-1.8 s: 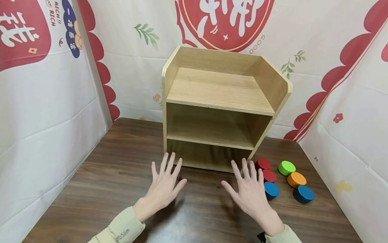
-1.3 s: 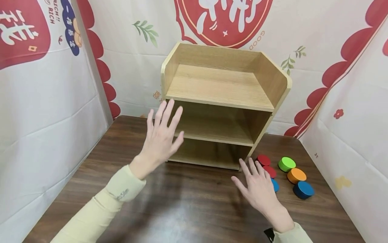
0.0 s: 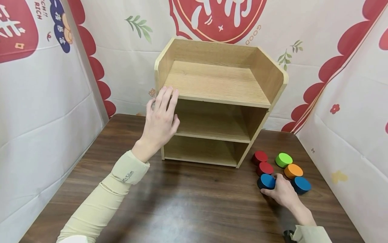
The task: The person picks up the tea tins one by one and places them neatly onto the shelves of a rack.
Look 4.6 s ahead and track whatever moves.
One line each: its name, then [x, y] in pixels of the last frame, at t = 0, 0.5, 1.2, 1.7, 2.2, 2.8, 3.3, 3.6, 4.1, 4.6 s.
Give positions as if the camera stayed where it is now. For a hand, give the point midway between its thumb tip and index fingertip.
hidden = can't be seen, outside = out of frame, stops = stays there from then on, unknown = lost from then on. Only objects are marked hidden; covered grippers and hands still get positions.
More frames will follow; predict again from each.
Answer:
blue round tea tin: [266, 182] [267, 182] [263, 171] [256, 160] [251, 150] [243, 135] [236, 116] [228, 102] [206, 83] [196, 79]
right hand: [275, 183] [274, 182] [268, 173] [262, 161] [258, 152] [249, 138] [241, 120] [233, 106] [213, 86] [203, 81]

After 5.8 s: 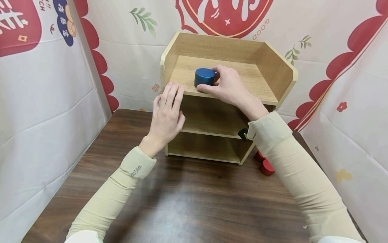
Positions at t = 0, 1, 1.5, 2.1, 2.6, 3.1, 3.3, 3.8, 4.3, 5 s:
right hand: [211, 80] [230, 81] [239, 88] [247, 99] [254, 109] [262, 120] [265, 124] [274, 133] [280, 140] [280, 154]

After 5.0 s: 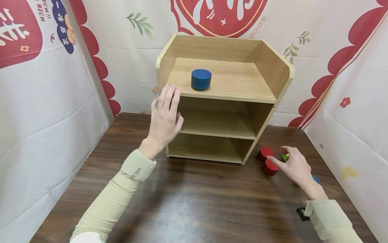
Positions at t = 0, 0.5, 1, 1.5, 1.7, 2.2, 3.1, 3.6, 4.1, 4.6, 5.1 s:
red round tea tin: [270, 167] [270, 167] [271, 165] [271, 166] [271, 165] [272, 161] [271, 147] [272, 141] [270, 135] [264, 128] [258, 114]
right hand: [281, 153] [278, 162] [276, 166] [277, 167] [277, 166] [277, 162] [278, 147] [279, 141] [276, 137] [270, 129] [263, 116]

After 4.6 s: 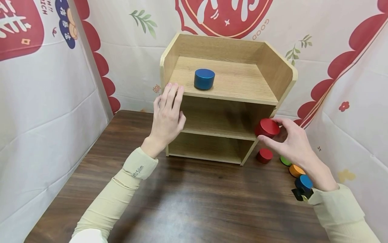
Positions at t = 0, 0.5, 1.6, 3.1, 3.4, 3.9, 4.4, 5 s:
red round tea tin: [267, 129] [261, 115] [248, 81] [245, 83] stops
left hand: [187, 99] [188, 99] [187, 99] [187, 101] [190, 112] [192, 128] [190, 133] [188, 135]
right hand: [272, 130] [266, 117] [251, 81] [253, 78] [259, 83] [266, 122] [276, 142] [272, 153]

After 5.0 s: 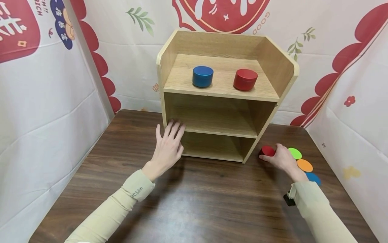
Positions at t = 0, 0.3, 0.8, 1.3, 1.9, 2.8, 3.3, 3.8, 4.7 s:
red round tea tin: [267, 152] [267, 152] [267, 152] [267, 153] [267, 150] [267, 147] [264, 149] [253, 144] [230, 131]
right hand: [274, 151] [273, 154] [275, 155] [274, 155] [274, 153] [275, 151] [271, 152] [259, 148] [238, 133]

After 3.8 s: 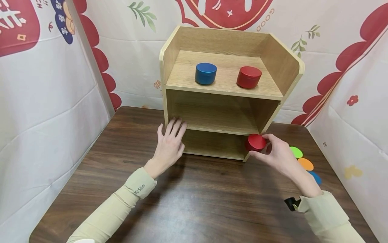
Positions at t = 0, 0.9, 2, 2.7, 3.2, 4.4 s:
red round tea tin: [256, 143] [233, 129] [209, 117] [203, 116] stops
right hand: [262, 146] [240, 131] [215, 118] [210, 118] [215, 117] [300, 150]

